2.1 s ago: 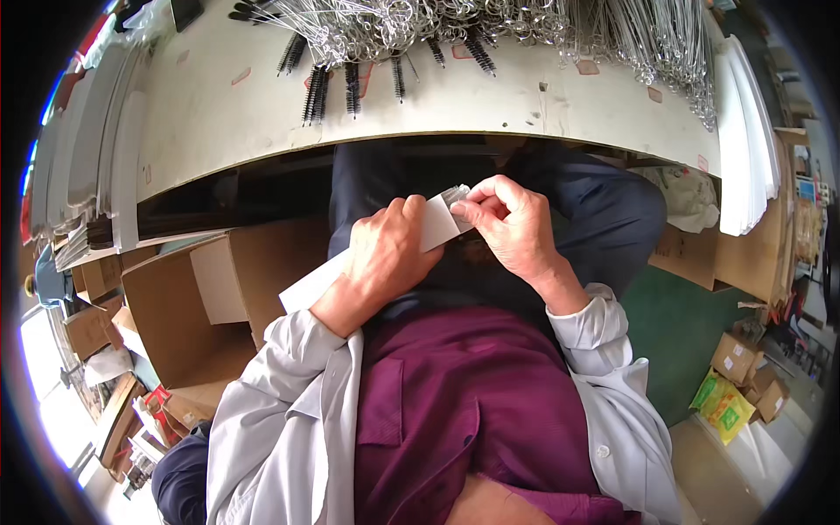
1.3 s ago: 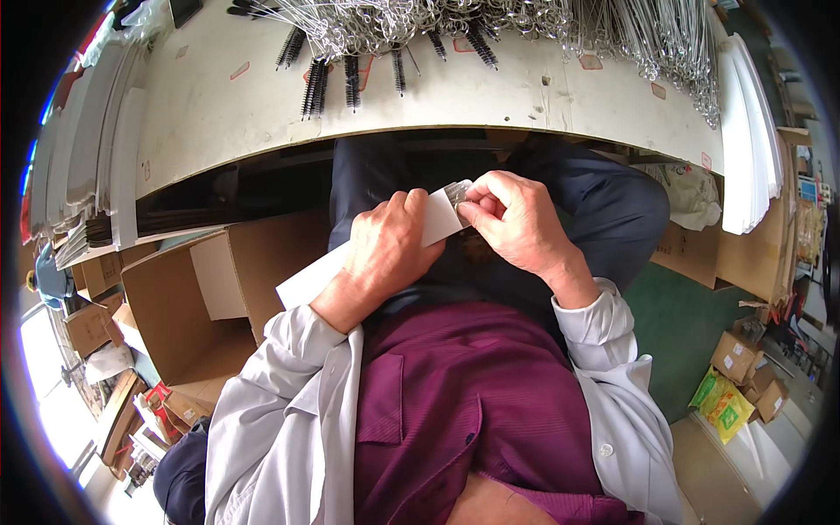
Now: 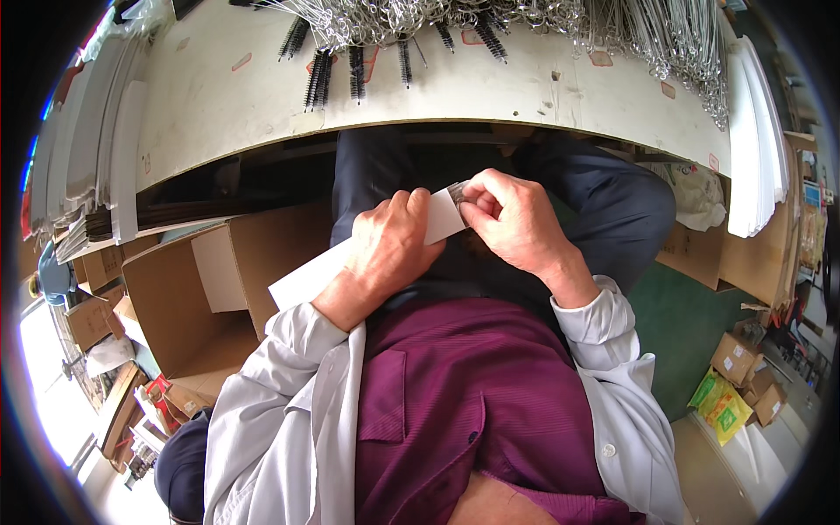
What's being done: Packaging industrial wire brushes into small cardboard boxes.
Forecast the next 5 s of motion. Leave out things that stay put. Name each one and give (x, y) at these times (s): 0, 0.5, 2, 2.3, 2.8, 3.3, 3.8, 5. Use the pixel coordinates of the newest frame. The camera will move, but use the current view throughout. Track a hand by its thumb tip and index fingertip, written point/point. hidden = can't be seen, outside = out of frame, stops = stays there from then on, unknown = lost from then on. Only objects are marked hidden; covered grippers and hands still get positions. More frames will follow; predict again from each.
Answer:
long white cardboard box: (370, 243) (372, 243) (409, 233) (409, 236) (406, 242) (406, 245) (405, 247) (399, 243)
left hand: (432, 232)/(421, 204) (433, 230)/(419, 202) (462, 229)/(441, 174) (460, 232)/(447, 180) (458, 235)/(450, 189) (459, 230)/(443, 189) (462, 237)/(447, 197) (455, 227)/(435, 187)
right hand: (466, 207)/(477, 202) (463, 209)/(458, 194) (472, 203)/(471, 192) (469, 207)/(470, 198) (471, 200)/(470, 218) (450, 208)/(460, 211) (462, 200)/(468, 213) (452, 209)/(453, 188)

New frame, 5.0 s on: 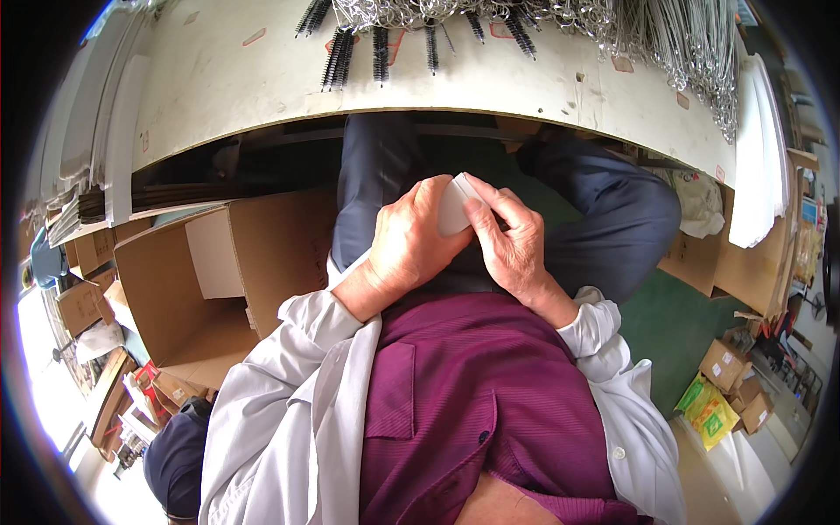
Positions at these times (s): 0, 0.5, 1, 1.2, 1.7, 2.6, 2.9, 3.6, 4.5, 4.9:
long white cardboard box: (409, 234) (414, 237) (414, 242) (410, 237) (413, 238) (296, 242) (130, 176) (106, 151) (119, 130) (119, 130)
left hand: (467, 220)/(449, 178) (471, 232)/(458, 189) (471, 235)/(456, 192) (467, 228)/(452, 186) (458, 227)/(444, 184) (338, 232)/(331, 215) (174, 160)/(165, 153) (152, 118)/(147, 106) (236, 67)/(234, 59) (237, 70)/(235, 61)
right hand: (467, 202)/(468, 180) (478, 198)/(472, 190) (475, 199)/(472, 201) (470, 203)/(466, 195) (453, 227)/(457, 180) (484, 152)/(475, 125) (487, 97)/(480, 87) (483, 100)/(481, 94) (724, 206)/(748, 198) (728, 209)/(751, 201)

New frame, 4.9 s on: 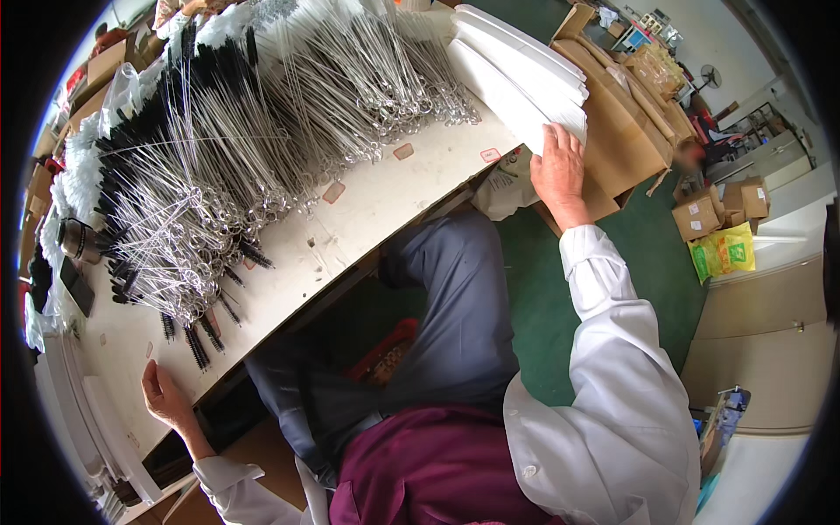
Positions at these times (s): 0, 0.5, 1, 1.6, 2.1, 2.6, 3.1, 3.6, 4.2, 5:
long white cardboard box: (522, 79) (526, 79) (273, 334) (266, 353) (263, 358) (269, 360) (276, 357) (284, 337) (294, 282) (313, 278)
left hand: (156, 368)/(150, 361) (149, 380)/(141, 372) (321, 350)/(292, 297) (312, 338)/(285, 292) (310, 339)/(284, 296) (318, 345)/(292, 302) (326, 338)/(301, 299) (322, 339)/(291, 297) (313, 293)/(284, 260) (297, 328)/(272, 292)
right hand: (538, 156)/(546, 126) (548, 141)/(573, 110) (382, 314)/(338, 282) (357, 298)/(340, 263) (337, 305)/(339, 279) (336, 296)/(345, 304) (347, 324)/(315, 285) (353, 307)/(322, 271) (364, 251)/(333, 221) (380, 251)/(355, 213)

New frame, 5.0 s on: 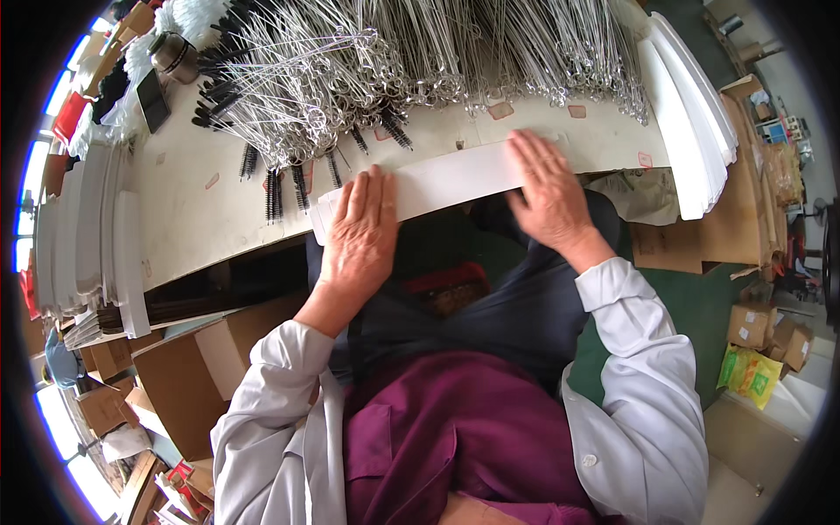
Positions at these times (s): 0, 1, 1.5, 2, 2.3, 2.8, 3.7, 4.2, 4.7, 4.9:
long white cardboard box: (440, 181) (389, 263) (392, 272) (392, 268) (369, 277) (370, 279) (374, 305) (382, 312) (373, 306) (372, 307)
left hand: (393, 221)/(388, 174) (426, 265)/(411, 211) (414, 281)/(390, 235) (378, 324)/(361, 258) (406, 278)/(387, 215) (407, 270)/(395, 206) (426, 289)/(405, 245) (436, 297)/(411, 251) (422, 290)/(407, 263) (421, 295)/(409, 262)
right hand: (511, 189)/(509, 141) (454, 233)/(441, 203) (448, 239)/(459, 202) (449, 223)/(462, 192) (420, 235)/(438, 210) (414, 244)/(411, 239) (414, 274)/(416, 247) (421, 267)/(424, 264) (430, 261)/(433, 265) (433, 258)/(436, 270)

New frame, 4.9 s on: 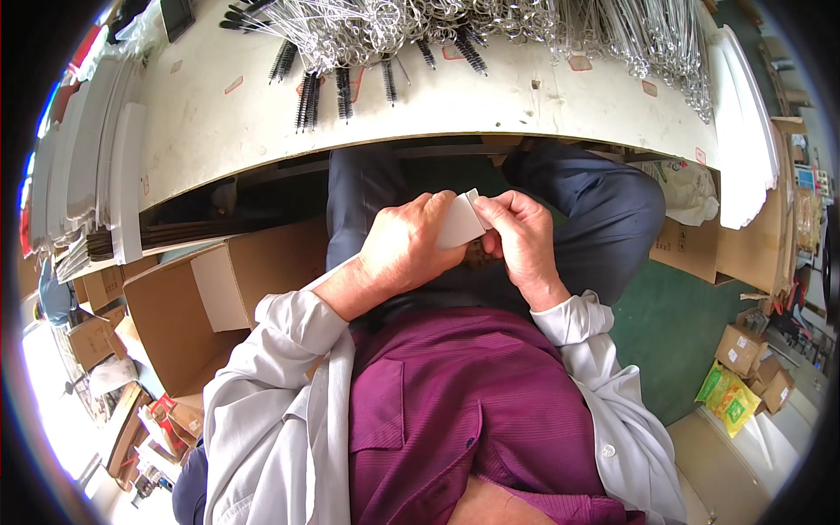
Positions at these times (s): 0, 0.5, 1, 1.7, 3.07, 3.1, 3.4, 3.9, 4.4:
long white cardboard box: (407, 244) (405, 246) (411, 235) (384, 214) (218, 132) stops
bunch of black-bristled wire brushes: hidden hidden hidden hidden outside outside outside (346, 8) (435, 12)
left hand: (456, 239)/(451, 200) (461, 246)/(453, 202) (463, 236)/(452, 191) (397, 234)/(381, 182) outside/(377, 13) outside/(382, 11) outside outside (462, 34)/(464, 76)
right hand: (479, 200)/(480, 214) (476, 207)/(478, 218) (457, 225)/(469, 182) (479, 186)/(481, 158) outside outside outside (460, 90)/(465, 72) (508, 118)/(481, 109)

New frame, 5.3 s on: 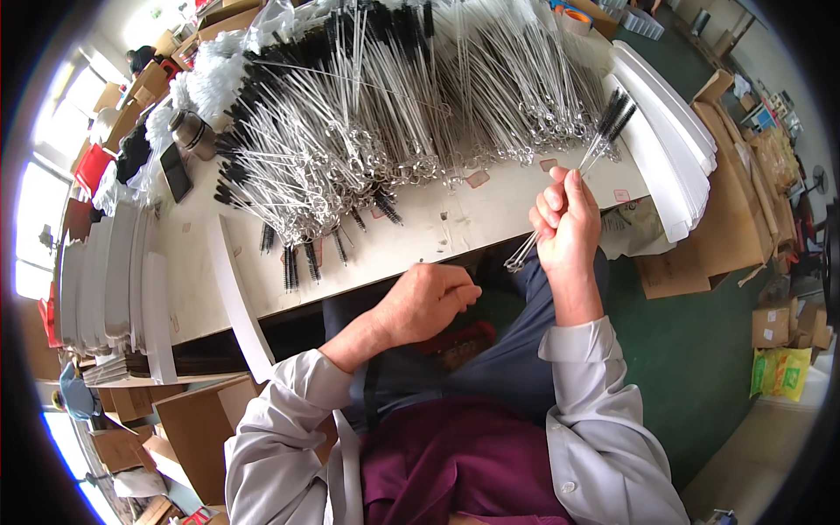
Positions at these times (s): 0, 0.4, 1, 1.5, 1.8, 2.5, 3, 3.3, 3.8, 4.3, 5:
bunch of black-bristled wire brushes: (572, 184) (570, 187) (562, 184) (562, 180) (560, 179) (514, 126) (477, 92) (475, 82) (480, 91) (536, 82) (462, 232)
bunch of white-bristled wire brushes: hidden hidden (468, 81) (467, 80) (466, 74) (442, 41) (444, 46) (446, 67) (453, 160) (403, 176) (417, 266)
left hand: (479, 291)/(470, 296) (471, 144)/(459, 151) (460, 126)/(454, 137) (475, 114)/(475, 126) (482, 101)/(479, 107) (458, 46)/(461, 54) (458, 46)/(463, 56) (459, 85)/(462, 96) (451, 206)/(455, 219) (358, 232)/(374, 243) (367, 264)/(378, 260)
right hand: (578, 170)/(553, 172) (566, 179)/(548, 180) (553, 184)/(535, 189) (552, 184)/(534, 188) (552, 184)/(534, 190) (513, 115)/(494, 125) (473, 77)/(458, 88) (470, 70)/(456, 83) (472, 71)/(456, 75) (526, 63)/(504, 77) (467, 248)/(476, 265)

